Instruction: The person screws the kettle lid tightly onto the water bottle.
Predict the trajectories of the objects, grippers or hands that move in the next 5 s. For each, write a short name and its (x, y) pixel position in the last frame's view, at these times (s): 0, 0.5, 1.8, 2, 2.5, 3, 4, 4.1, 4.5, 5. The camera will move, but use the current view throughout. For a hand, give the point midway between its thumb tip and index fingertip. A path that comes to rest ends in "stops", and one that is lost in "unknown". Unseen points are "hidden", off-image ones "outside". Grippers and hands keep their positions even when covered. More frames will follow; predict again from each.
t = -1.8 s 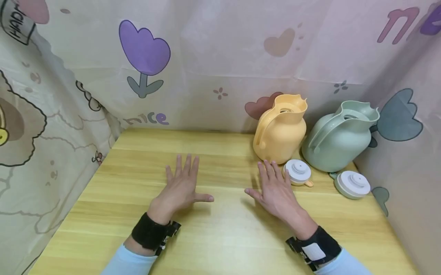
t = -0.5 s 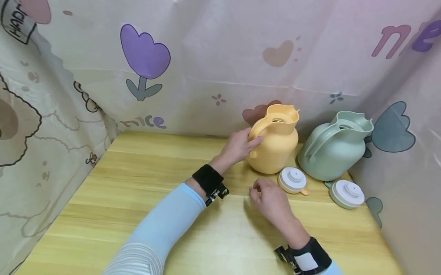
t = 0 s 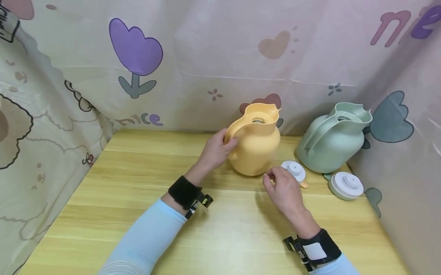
yellow thermos kettle: (255, 143) (234, 150) (212, 159) stops
yellow and white kettle lid: (294, 172) (294, 172) (289, 171) (282, 172) (276, 172) (276, 166) (252, 121) (245, 113) (208, 126) (204, 129)
left hand: (240, 137) (215, 147) (184, 152) stops
right hand: (272, 178) (270, 177) (299, 178) (291, 178) (285, 175) (287, 168) (264, 115) (256, 106) (208, 121) (203, 130)

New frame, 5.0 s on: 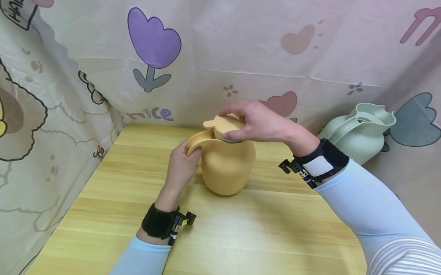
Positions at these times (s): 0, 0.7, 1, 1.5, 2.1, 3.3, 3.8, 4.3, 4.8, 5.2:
yellow and white kettle lid: (229, 126) (232, 126) (231, 126) (231, 126) (231, 126) (233, 127) (237, 129) stops
left hand: (203, 148) (204, 148) (203, 147) (203, 148) (203, 147) (210, 157) (218, 170) (220, 173) stops
right hand: (224, 127) (233, 123) (231, 123) (230, 122) (231, 123) (234, 123) (239, 125) (243, 125) (247, 128) (248, 125)

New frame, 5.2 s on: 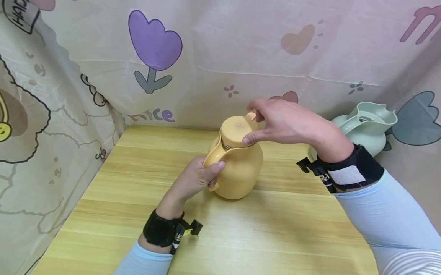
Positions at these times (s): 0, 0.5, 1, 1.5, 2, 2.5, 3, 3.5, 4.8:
right hand: (249, 125) (239, 126) stops

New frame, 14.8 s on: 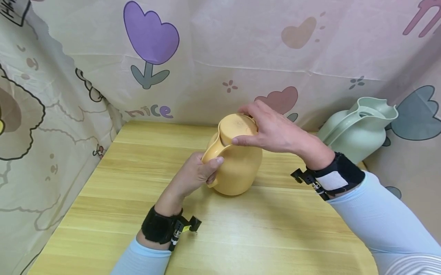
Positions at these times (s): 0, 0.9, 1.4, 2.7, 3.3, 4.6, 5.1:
yellow thermos kettle: (235, 160) (235, 159) (236, 159) (235, 159) (236, 158) (237, 159) (221, 155)
yellow and white kettle lid: (237, 128) (236, 127) (236, 128) (236, 127) (237, 127) (239, 127) (220, 123)
left hand: (221, 169) (221, 168) (221, 168) (221, 168) (221, 167) (226, 166) (207, 160)
right hand: (240, 128) (238, 127) (234, 127) (237, 129) (236, 128) (243, 124) (265, 132)

